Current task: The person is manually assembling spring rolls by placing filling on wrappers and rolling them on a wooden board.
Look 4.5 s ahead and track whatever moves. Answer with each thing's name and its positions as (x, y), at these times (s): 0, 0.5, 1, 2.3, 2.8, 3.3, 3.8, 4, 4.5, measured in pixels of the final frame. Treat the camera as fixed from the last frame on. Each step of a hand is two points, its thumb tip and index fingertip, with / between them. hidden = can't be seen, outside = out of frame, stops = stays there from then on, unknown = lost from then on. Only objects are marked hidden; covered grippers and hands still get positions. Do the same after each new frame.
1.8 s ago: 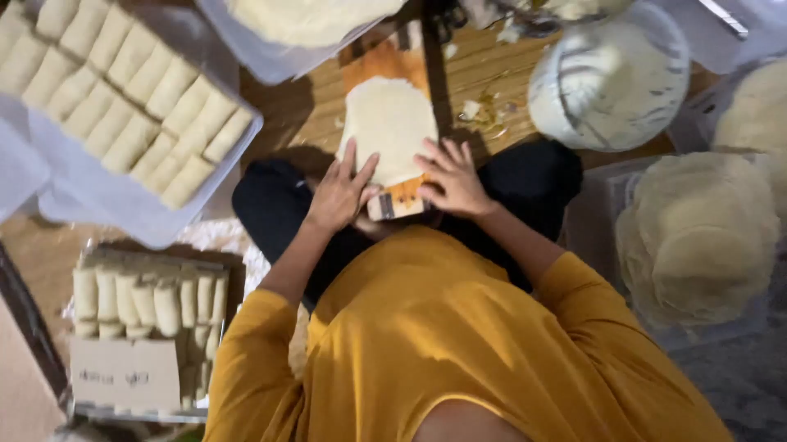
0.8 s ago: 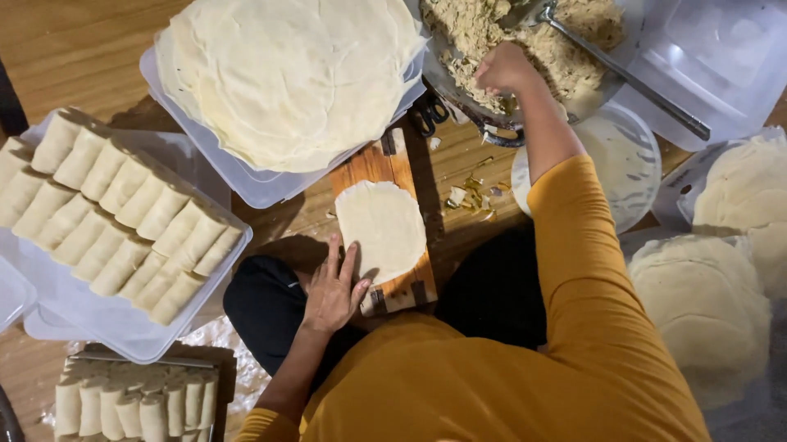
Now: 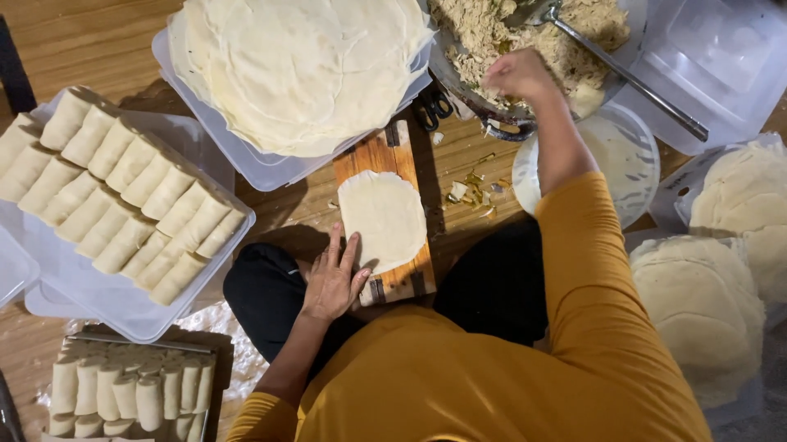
small sauce spoon: hidden hidden hidden hidden hidden hidden hidden (577, 164) (554, 170)
pinch of shredded filling: (489, 81) (502, 60) (403, 203) (380, 240) (381, 245) (371, 241) (377, 241) stops
left hand: (368, 270)/(353, 234) (368, 274)/(352, 239) (357, 265)/(338, 239) (364, 263)/(366, 245) (367, 271)/(365, 251) (377, 264)/(372, 248) (380, 255)/(368, 239) stops
right hand: (488, 81)/(488, 75) (497, 64)/(499, 51) (396, 216)/(386, 213) (391, 246)/(388, 247) (387, 257)/(378, 246) (385, 260)/(386, 252) (558, 203)/(561, 202) (584, 194)/(589, 192) (541, 186)/(545, 186)

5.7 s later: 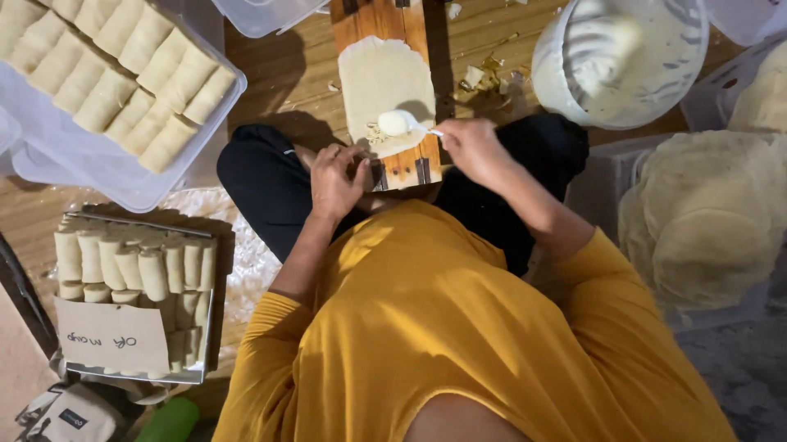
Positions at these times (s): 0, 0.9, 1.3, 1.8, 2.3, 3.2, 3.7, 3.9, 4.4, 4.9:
thin spring roll wrapper: (386, 93) (388, 94) (385, 95) (387, 97) (386, 95) (383, 88) (386, 86) (387, 86) (385, 86) (368, 83)
small sauce spoon: (414, 126) (443, 119) (599, 78) (596, 102) stops
left hand: (369, 164)/(363, 150) (388, 162)/(390, 161) (388, 156)/(385, 153) (389, 159)/(383, 155) (369, 151)/(367, 146) (371, 140)/(368, 108) (393, 150)/(382, 116) (411, 145)/(411, 120) (407, 141)/(414, 123) (387, 139)/(381, 122)
right hand: (445, 140)/(436, 140) (467, 145)/(462, 145) (625, 92)/(627, 97) (407, 160)/(411, 137) (410, 132)/(409, 130) (409, 115)/(416, 116) (414, 114)/(420, 115) (425, 104)/(426, 103) (427, 168)/(435, 146) (394, 179)/(415, 145)

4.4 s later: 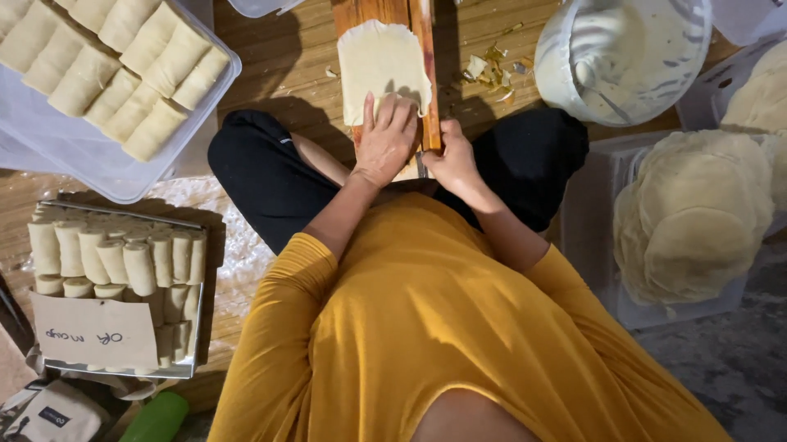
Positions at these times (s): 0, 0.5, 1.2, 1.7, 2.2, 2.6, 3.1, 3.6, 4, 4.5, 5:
thin spring roll wrapper: (384, 69) (366, 65) (382, 65) (383, 62) (380, 69) (365, 76) (359, 70) (360, 87) (363, 85) (364, 78) (382, 84)
left hand: (406, 127)/(415, 108) (386, 124)/(381, 106) (389, 89)/(386, 95) (389, 91)/(383, 95) (387, 88)/(383, 93) (359, 126)/(351, 126) (341, 115)/(335, 119) (366, 129)/(364, 123) (371, 134)/(366, 117) (386, 136)/(370, 102) (381, 98)/(356, 56)
right hand: (426, 155)/(435, 133) (393, 166)/(415, 131) (425, 154)/(435, 125) (423, 66)/(421, 70) (412, 30)/(416, 33) (367, 121)/(367, 118) (352, 122)/(358, 125) (355, 79)/(365, 51) (374, 79)/(374, 52) (380, 78)/(378, 85) (423, 124)/(418, 120)

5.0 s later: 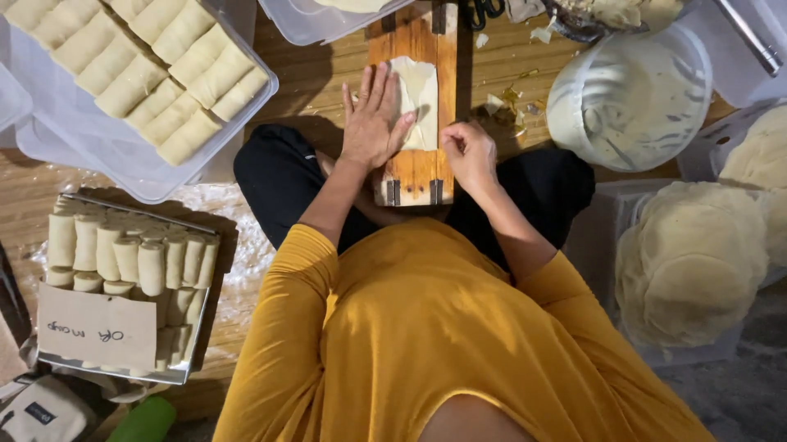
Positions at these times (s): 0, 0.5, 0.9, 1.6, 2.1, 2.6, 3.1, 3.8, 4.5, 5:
thin spring roll wrapper: (414, 102) (414, 98) (415, 92) (418, 90) (418, 85) (419, 80) (420, 64) (418, 32) (411, 123) (401, 155)
left hand: (413, 114)/(392, 74) (410, 148)/(411, 133) (406, 134)/(405, 127) (412, 136)/(411, 111) (402, 95)/(400, 92) (411, 111)/(416, 80) (399, 55)/(391, 37) (390, 19)/(391, 1) (391, 123)/(400, 113) (388, 158)/(384, 150)
right hand: (448, 142)/(444, 138) (423, 152)/(427, 134) (432, 130)/(426, 123) (424, 133)/(425, 110) (442, 98)/(431, 93) (428, 108)/(426, 84) (438, 51)/(430, 45) (429, 29)/(429, 17) (431, 124)/(420, 112) (398, 162)/(396, 148)

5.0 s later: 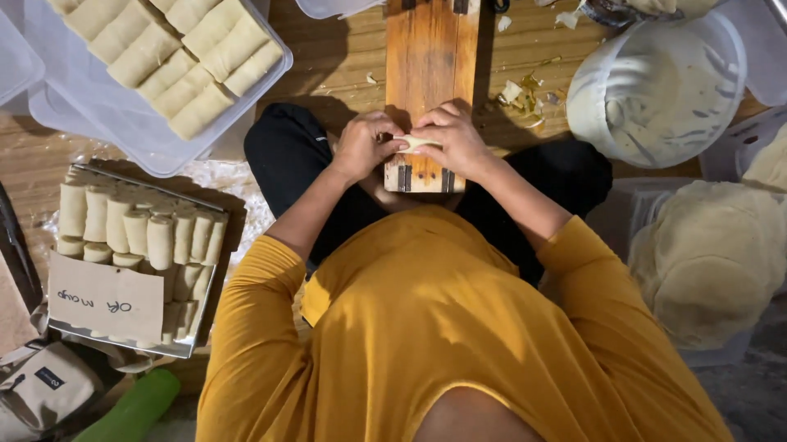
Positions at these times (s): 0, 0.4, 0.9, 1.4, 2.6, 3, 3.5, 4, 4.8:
thin spring roll wrapper: (417, 145) (422, 141) (286, 117) (111, 40) hidden hidden hidden hidden hidden
left hand: (404, 148)/(400, 139) (408, 160)/(402, 125) (278, 148)/(261, 115) (114, 64)/(84, 51) (329, 152)/(318, 123) outside outside outside outside
right hand: (414, 152)/(412, 137) (426, 158)/(425, 127) (312, 140)/(296, 106) (139, 38)/(116, 4) outside outside outside outside outside

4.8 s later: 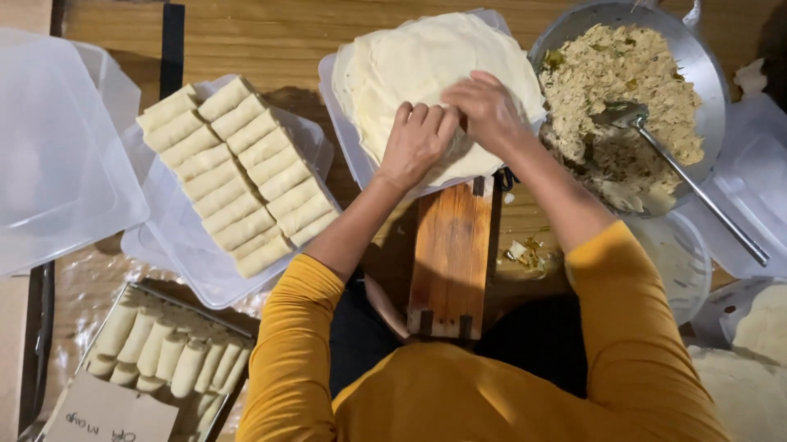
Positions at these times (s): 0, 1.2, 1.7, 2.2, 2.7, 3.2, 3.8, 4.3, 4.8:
thin spring roll wrapper: (453, 133) (442, 317) (454, 319) (475, 311) (447, 220) (438, 235) (444, 268) stops
left hand: (459, 127)/(447, 111) (431, 310)/(440, 301) (429, 342)/(434, 322) (432, 302)/(440, 284) (418, 230)/(428, 211) (431, 274)/(433, 255) (440, 317)/(441, 293) (455, 343)/(440, 301) (446, 341)/(434, 300)
right hand: (455, 99)/(444, 101) (482, 298)/(475, 293) (471, 339)/(481, 327) (505, 312)/(512, 308) (482, 224)/(481, 218) (443, 274)/(453, 255) (474, 303)/(471, 297) (570, 182)/(566, 176) (557, 161)/(554, 152)

